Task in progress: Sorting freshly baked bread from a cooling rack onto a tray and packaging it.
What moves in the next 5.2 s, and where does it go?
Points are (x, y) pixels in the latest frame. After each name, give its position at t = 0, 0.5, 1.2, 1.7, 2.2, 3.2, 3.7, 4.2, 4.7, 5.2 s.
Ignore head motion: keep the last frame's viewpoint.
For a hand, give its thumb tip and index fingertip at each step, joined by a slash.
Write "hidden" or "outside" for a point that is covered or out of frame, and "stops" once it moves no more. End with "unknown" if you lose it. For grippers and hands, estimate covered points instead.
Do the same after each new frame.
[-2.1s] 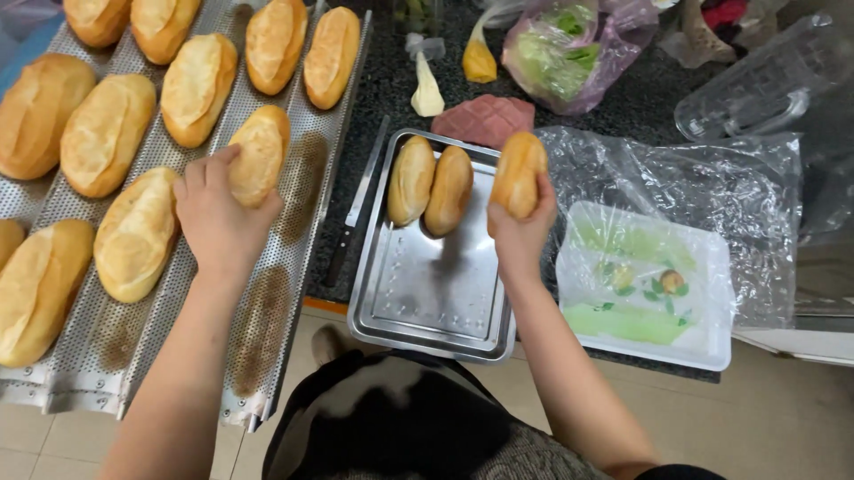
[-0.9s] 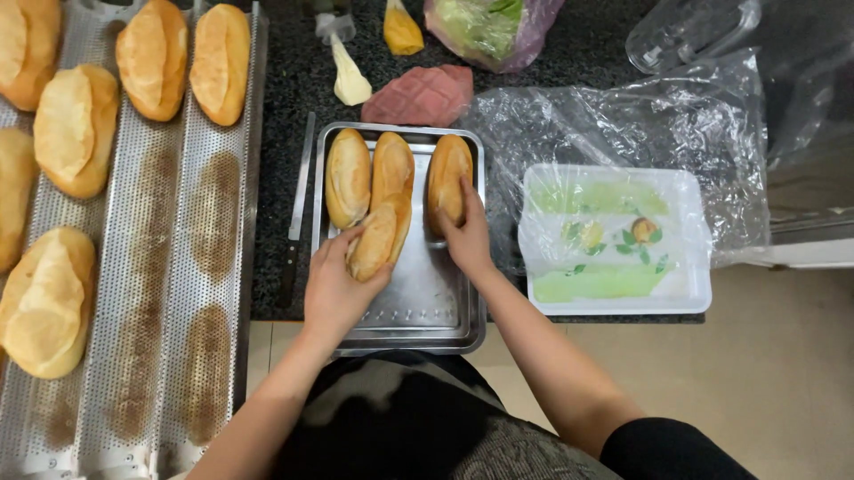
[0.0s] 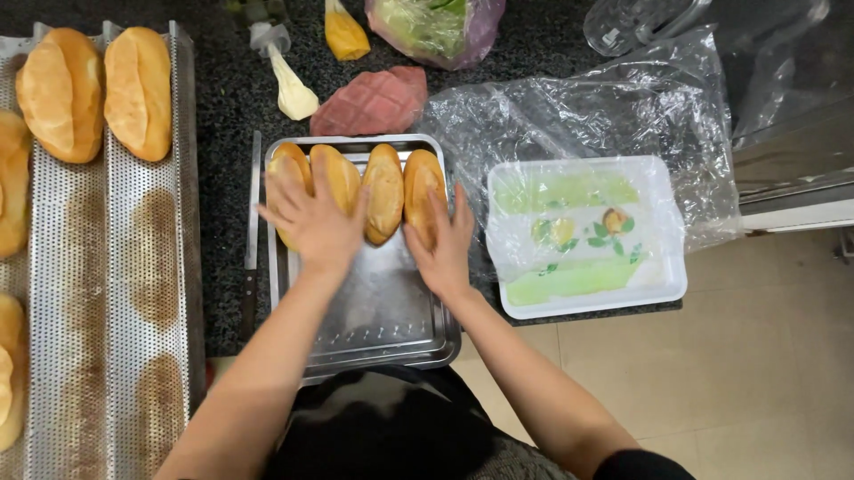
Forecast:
browned bread roll: (424, 196) (422, 177) (430, 185) stops
pale bread roll: (8, 371) (6, 358) (4, 340) (125, 312) (220, 286) (382, 298) (351, 302) (360, 300) (357, 295) (350, 307)
long bread roll: outside outside outside outside outside (307, 316) (307, 306) (305, 313) stops
left hand: (366, 189)/(313, 151) (358, 206)/(308, 158) (31, 352)/outside (118, 396)/outside outside (333, 317)/(283, 265) (322, 305)/(282, 275) (242, 370)/(194, 335) outside outside
right hand: (410, 229)/(434, 189) (382, 198)/(417, 161) (255, 277)/(263, 229) (114, 373)/(133, 285) (166, 315)/(209, 241) (363, 306)/(405, 272) (338, 322)/(370, 276) (351, 305)/(386, 271) (354, 296)/(398, 260) (290, 316)/(293, 284)

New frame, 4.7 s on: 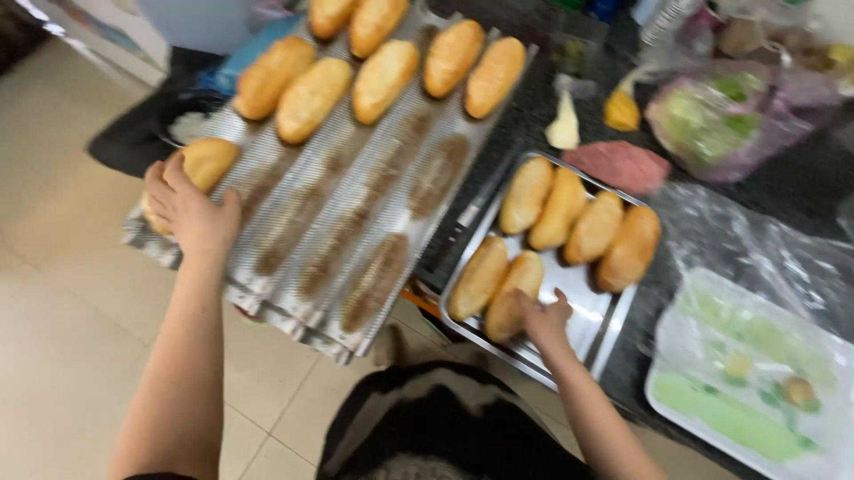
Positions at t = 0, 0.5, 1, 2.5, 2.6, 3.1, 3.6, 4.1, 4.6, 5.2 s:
golden bread roll: (191, 180) (206, 164) (514, 243) (582, 324) (587, 329) (607, 331) (591, 334) (585, 335) (579, 345) (579, 345)
pale bread roll: (314, 100) (314, 100) (314, 100) (352, 71) (427, 121) (573, 294) (556, 310) (549, 316) stops
browned bread roll: (272, 77) (272, 77) (272, 77) hidden hidden hidden hidden hidden (280, 70) (424, 149)
left hand: (228, 188)/(182, 155) (226, 190)/(172, 158) (439, 205)/(430, 160) (370, 92)/(333, 69) (441, 145)/(397, 114) (588, 316)/(575, 265) (563, 327)/(567, 282) (553, 291)/(545, 257) (300, 101)/(248, 51) (402, 182)/(371, 103)
right hand: (517, 292)/(559, 292) (498, 263)/(517, 242) (513, 234)/(520, 223) (580, 312)/(585, 309) (583, 318)/(595, 315) (621, 335)/(634, 333) (609, 341)/(627, 327) (585, 337)/(623, 332) (560, 263)/(592, 245) (426, 190)/(471, 164)

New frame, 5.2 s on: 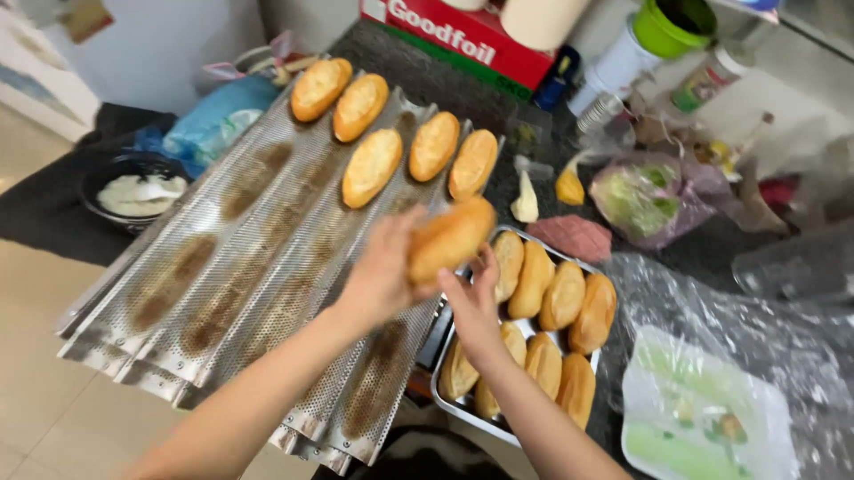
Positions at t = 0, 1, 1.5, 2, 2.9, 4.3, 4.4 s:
browned bread roll: (451, 239) (589, 334) (583, 272) (569, 279) stops
pale bread roll: (371, 167) (483, 175) (540, 253) (543, 263) stops
golden bread roll: (434, 145) (434, 145) (434, 145) (434, 145) (440, 126) (504, 339) (503, 340)
golden bread roll: (472, 164) (472, 164) (472, 164) (472, 164) (475, 145) (594, 298) (594, 297)
left hand: (432, 271)/(409, 200) (492, 206)/(471, 159) (562, 278)/(549, 238) (558, 260)/(550, 228) (483, 163)/(451, 133) (509, 363)/(524, 337) (514, 367)/(527, 339)
right hand: (448, 274)/(481, 245) (582, 331)/(605, 326) (579, 278)/(598, 266) (572, 284)/(595, 277) (590, 329)/(594, 320) (602, 289)/(606, 293) (599, 296)/(625, 303)

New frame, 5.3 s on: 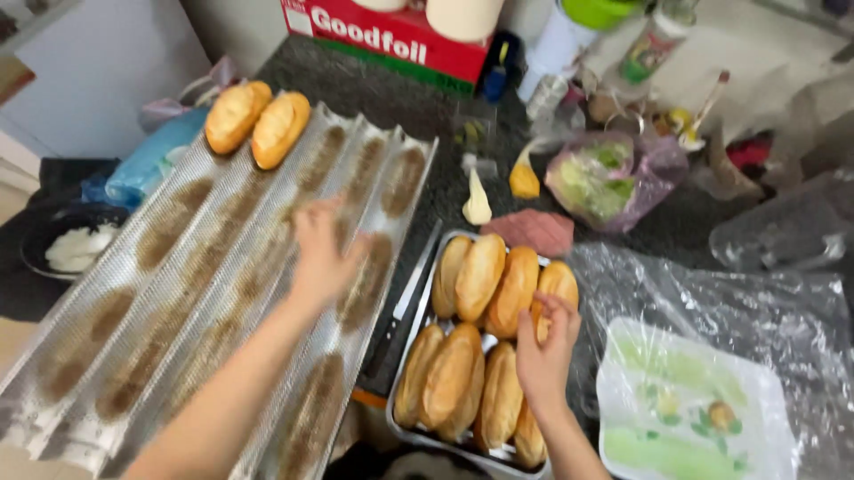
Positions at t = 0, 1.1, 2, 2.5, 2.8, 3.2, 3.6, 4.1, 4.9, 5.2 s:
golden bread roll: (280, 129) (270, 124) (433, 300) (545, 395) (568, 427) (540, 407) stops
golden bread roll: (237, 116) (228, 106) (403, 259) (494, 370) (520, 400) (505, 393) (501, 381) stops
large clear plastic bag: (707, 344) (707, 344) (707, 344) (707, 344) (707, 344) (707, 344) (707, 344) (707, 344) (775, 474) (784, 374)
left hand: (367, 237)/(339, 197) (287, 144)/(238, 108) (421, 350)/(403, 285) (504, 436)/(511, 388) (531, 459)/(545, 420) (528, 447)/(535, 409) (516, 444)/(529, 406) outside/(553, 448) outside (618, 378)/(686, 347)
right hand: (524, 316)/(539, 297) (473, 323)/(479, 307) (404, 360)/(460, 318) (552, 419)/(567, 393) (590, 443)/(584, 420) (553, 420)/(557, 400) (550, 417)/(563, 398) (641, 395)/(693, 389) outside outside

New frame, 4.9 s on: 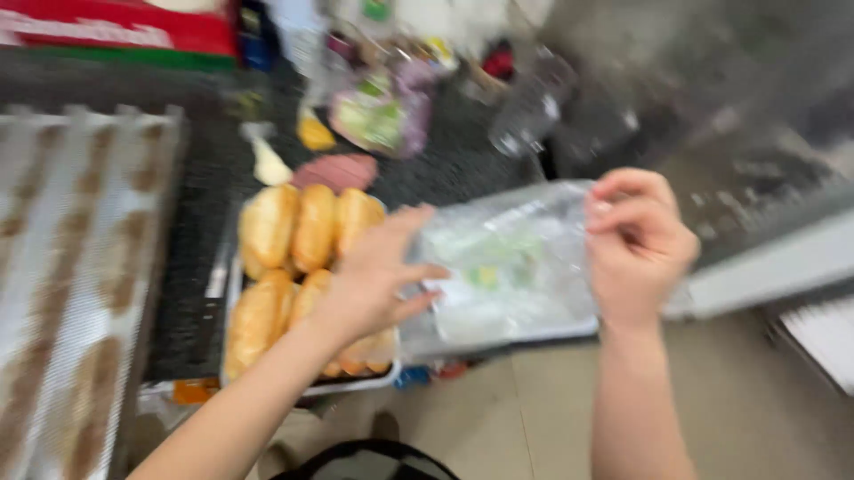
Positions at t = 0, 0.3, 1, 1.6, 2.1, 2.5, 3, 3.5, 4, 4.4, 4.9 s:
stainless steel tray: (314, 291) (314, 291) (314, 291) (314, 291) (314, 291) (314, 291) (325, 277) (351, 304) (392, 294) (457, 279) (359, 371)
large clear plastic bag: (514, 267) (485, 185) outside outside (26, 274) (50, 299) (41, 305) (54, 278) (41, 243) (68, 223) (35, 226)
left hand: (433, 296)/(443, 274) (336, 227)/(356, 171) outside outside/(6, 373) outside/(21, 389) (77, 360)/(96, 334) (88, 328)/(126, 283) (61, 276)/(90, 234) (76, 208)/(100, 160) (177, 184)/(209, 143) (164, 234)/(201, 150)
right hand: (588, 205)/(593, 227) (497, 97)/(477, 110) outside (129, 219)/(116, 221) (254, 315)/(236, 310) (316, 408)/(309, 409) (350, 367)/(350, 375) (381, 387)/(374, 376) (435, 377)/(427, 363) (551, 335)/(530, 309) (494, 325)/(459, 323)

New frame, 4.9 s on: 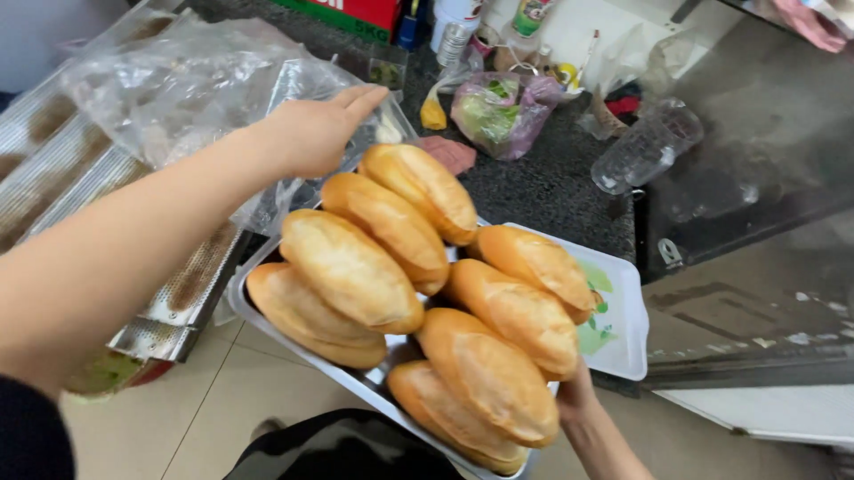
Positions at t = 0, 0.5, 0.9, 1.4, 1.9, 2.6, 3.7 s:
stainless steel tray: (416, 327) (405, 293) (396, 263) (375, 261) (349, 263) (316, 214) (215, 119)
large clear plastic bag: (227, 113) (236, 91) (210, 90) (144, 101) (136, 110) (211, 129) (229, 186)
left hand: (325, 144)/(378, 87) (215, 189)/(252, 123) (195, 193)/(205, 172) (260, 157)/(255, 152) (288, 147)/(285, 144) (372, 215)/(372, 203) (206, 364)/(186, 320)
right hand: (557, 332)/(521, 321) (509, 319)/(488, 307) (487, 312)/(461, 295) (471, 312)/(449, 296) (445, 309)/(419, 296) (393, 278)/(380, 268) (281, 233)/(265, 217)

